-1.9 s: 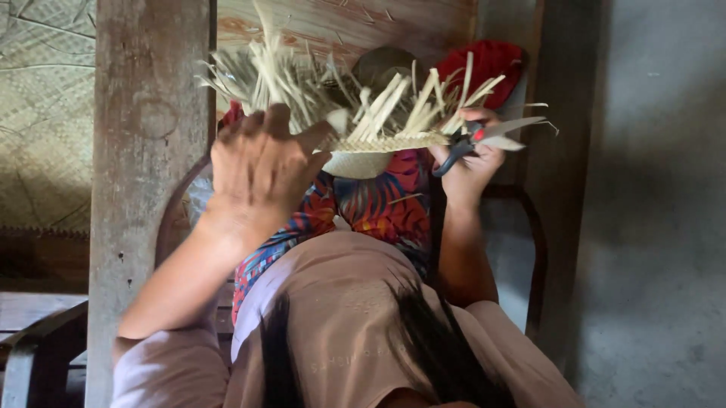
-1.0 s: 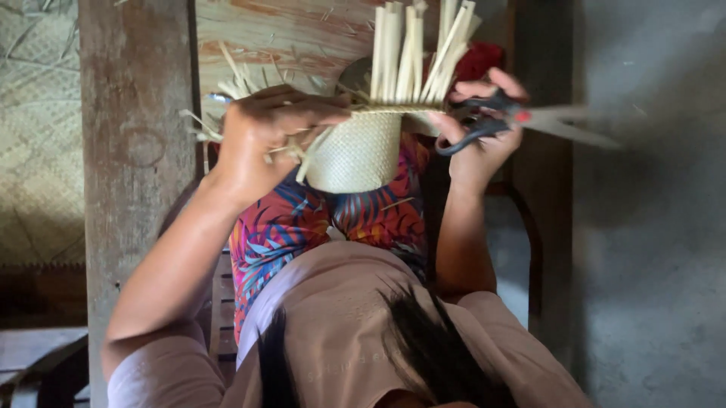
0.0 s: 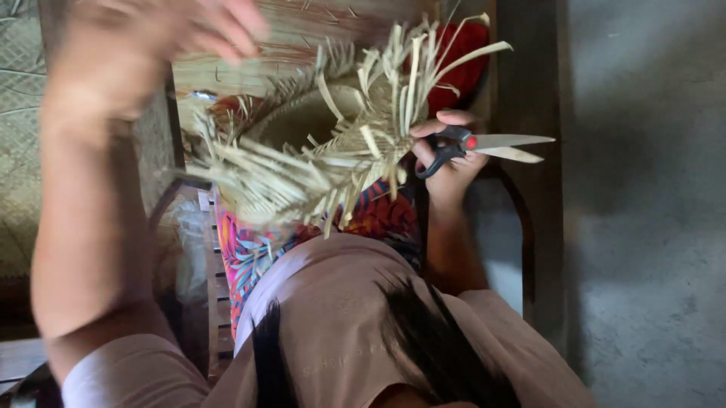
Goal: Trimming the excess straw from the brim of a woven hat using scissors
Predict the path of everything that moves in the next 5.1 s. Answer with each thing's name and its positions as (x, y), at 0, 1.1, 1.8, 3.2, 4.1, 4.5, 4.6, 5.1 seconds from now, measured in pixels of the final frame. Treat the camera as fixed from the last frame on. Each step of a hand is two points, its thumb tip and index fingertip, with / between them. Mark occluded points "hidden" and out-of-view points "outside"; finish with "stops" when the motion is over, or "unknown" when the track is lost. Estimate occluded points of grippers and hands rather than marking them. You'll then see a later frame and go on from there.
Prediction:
woven straw hat: (312, 142) (326, 125) (302, 119) (311, 115) (304, 125) stops
black-handled scissors: (471, 143) (491, 92) (511, 104) (437, 167) (410, 161) (405, 161) (406, 161) (413, 154)
left hand: (243, 40)/(280, 69) (265, 201)/(299, 177) (316, 136)/(334, 142) (341, 162)/(355, 157) (345, 168)/(363, 167) (347, 169)/(360, 165) (348, 168)/(360, 165) (344, 163)/(355, 161)
right hand: (413, 137)/(444, 120) (425, 104)/(460, 86) (459, 135)/(493, 108) (441, 198)/(444, 159) (411, 183)/(419, 145) (407, 186)/(416, 146) (407, 186)/(417, 147) (419, 183)/(427, 148)

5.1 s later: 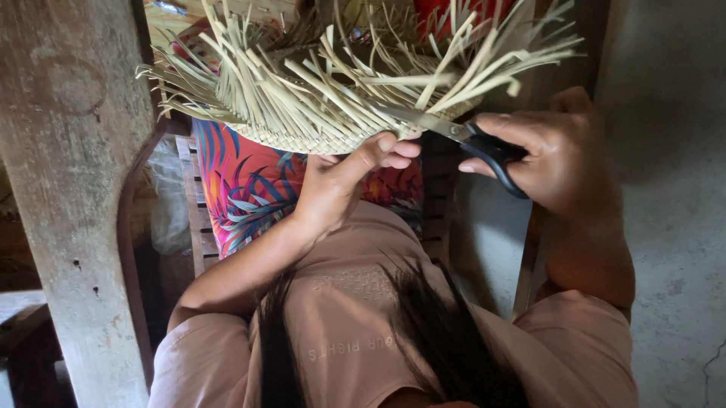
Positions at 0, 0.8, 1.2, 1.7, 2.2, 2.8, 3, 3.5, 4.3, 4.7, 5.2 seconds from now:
woven straw hat: (335, 88) (343, 88) (347, 92) (345, 93) (347, 95) (354, 96) (355, 97) (357, 103) (386, 102) (376, 87) (364, 82)
black-handled scissors: (459, 133) (502, 151) (483, 148) (472, 145) (471, 143) (505, 157) (509, 161) (515, 145) (534, 158) (469, 179) (539, 176)
left hand: (385, 144)/(396, 141) (386, 145)/(385, 130) (393, 150)/(391, 128) (392, 151)/(393, 130) (393, 153)/(392, 135) (383, 158)/(391, 148) (385, 158)/(391, 149) (398, 163)/(406, 152) (371, 145)/(380, 146) (365, 126)/(376, 123) (351, 116)/(361, 120)
right hand: (461, 168)/(479, 128) (501, 193)/(517, 139) (483, 189)/(502, 137) (471, 174)/(490, 133) (475, 166)/(494, 130) (507, 195)/(521, 145) (510, 200)/(527, 147) (518, 193)/(542, 134) (539, 208)/(554, 143) (478, 206)/(484, 152) (526, 213)/(549, 154)

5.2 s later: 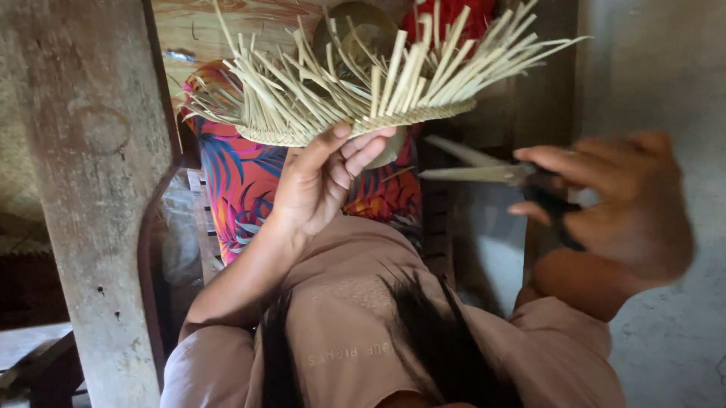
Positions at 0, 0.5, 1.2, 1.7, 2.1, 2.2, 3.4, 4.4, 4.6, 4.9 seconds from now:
black-handled scissors: (516, 175) (481, 154) (458, 150) (454, 148) (458, 145) (461, 144) (518, 65) (487, 157) stops
left hand: (342, 132)/(351, 135) (351, 149)/(365, 156) (376, 157)/(382, 152) (381, 161)/(384, 152) (386, 158)/(400, 147) (386, 158)/(399, 146) (348, 141)/(366, 147) (385, 144)/(402, 138) (388, 145)/(404, 138) (380, 147)/(396, 141)
right hand: (508, 210)/(522, 154) (479, 182)/(503, 132) (462, 181)/(479, 138) (456, 171)/(477, 135) (461, 168)/(478, 132) (464, 169)/(482, 135) (492, 78)/(497, 67) (476, 184)/(503, 143) stops

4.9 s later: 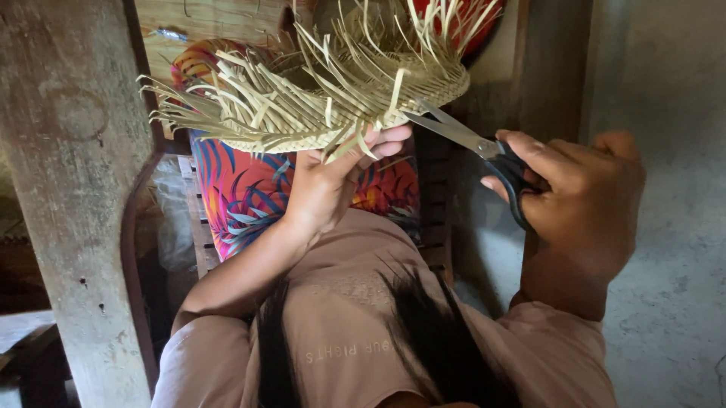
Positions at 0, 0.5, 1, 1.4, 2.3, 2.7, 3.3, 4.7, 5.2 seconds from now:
woven straw hat: (335, 91) (342, 96) (335, 97) (334, 98) (340, 100) (342, 101) (344, 104) stops
black-handled scissors: (485, 150) (458, 148) (447, 145) (464, 140) (477, 153) (463, 148) (451, 147) stops
left hand: (368, 139)/(385, 133) (375, 150)/(397, 137) (368, 155)/(387, 144) (364, 151)/(384, 154) (364, 145)/(384, 162) (368, 147)/(393, 160) (370, 148)/(389, 158) (369, 152)/(396, 154) (370, 152)/(385, 165)
right hand: (475, 176)/(503, 137) (459, 164)/(478, 135) (445, 178)/(468, 139) (463, 172)/(475, 132) (474, 173)/(499, 138) (474, 152)/(484, 138) (449, 167)/(473, 133) stops

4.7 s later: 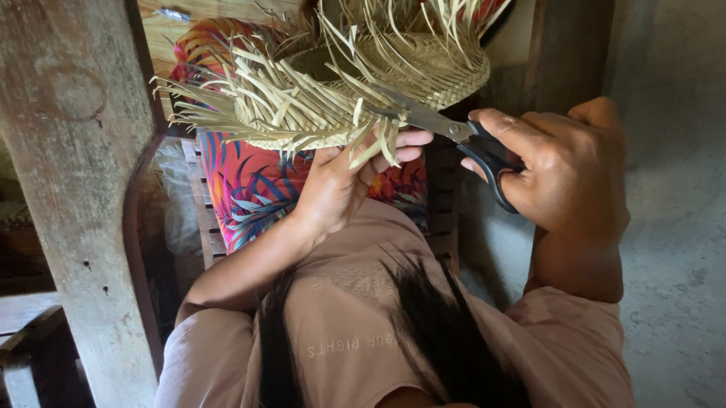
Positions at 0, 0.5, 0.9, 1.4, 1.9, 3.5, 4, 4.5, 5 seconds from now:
woven straw hat: (352, 85) (352, 85) (352, 86) (355, 88) (357, 89) (351, 95) (350, 83) (343, 73) (331, 70)
black-handled scissors: (458, 133) (460, 130) (469, 128) (470, 140) (473, 144) (462, 161) (463, 147) (457, 126) (445, 120)
left hand: (376, 135)/(405, 138) (378, 135)/(393, 150) (381, 136)/(403, 144) (376, 138)/(408, 141) (376, 140)/(406, 141) (332, 177)/(360, 165) (324, 168)/(357, 143) (329, 147)/(382, 127) (349, 136)/(381, 125)
right hand: (455, 154)/(480, 118) (459, 152)/(483, 118) (465, 165)/(487, 119) (461, 165)/(492, 123) (465, 172)/(499, 123) (536, 178)/(488, 135) (513, 155)/(493, 117) (539, 160)/(487, 105) (531, 147)/(473, 102)

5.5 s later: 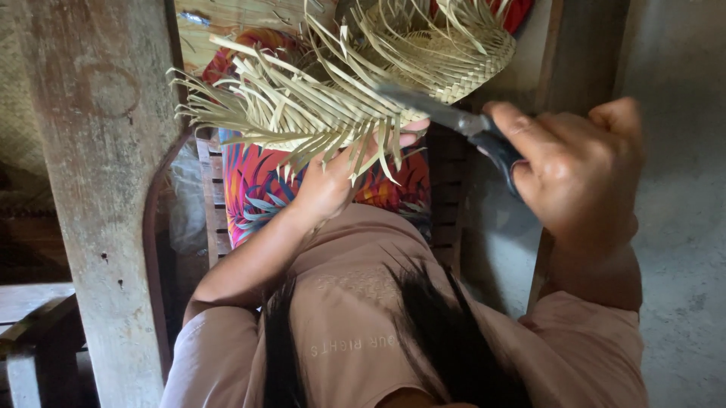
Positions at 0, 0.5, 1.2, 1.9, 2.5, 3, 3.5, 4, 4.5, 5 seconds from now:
woven straw hat: (363, 79) (366, 81) (368, 81) (368, 68) (379, 64) outside outside outside outside outside
black-handled scissors: (470, 125) (484, 133) (482, 131) (490, 36) (533, 52) outside outside outside outside outside
left hand: (362, 143)/(397, 134) (355, 147)/(388, 134) (340, 152)/(366, 140) (354, 87)/(351, 87) (371, 103)/(368, 110) (281, 109)/(280, 81) (263, 57)/(252, 4) (270, 40)/(259, 10) outside (317, 30)/(331, 24)
right hand: (522, 133)/(500, 111) (479, 150)/(510, 116) (489, 138)/(508, 120) (463, 67)/(496, 14) (497, 58)/(494, 48) (468, 40)/outside outside outside (489, 12)/outside (504, 7)/outside

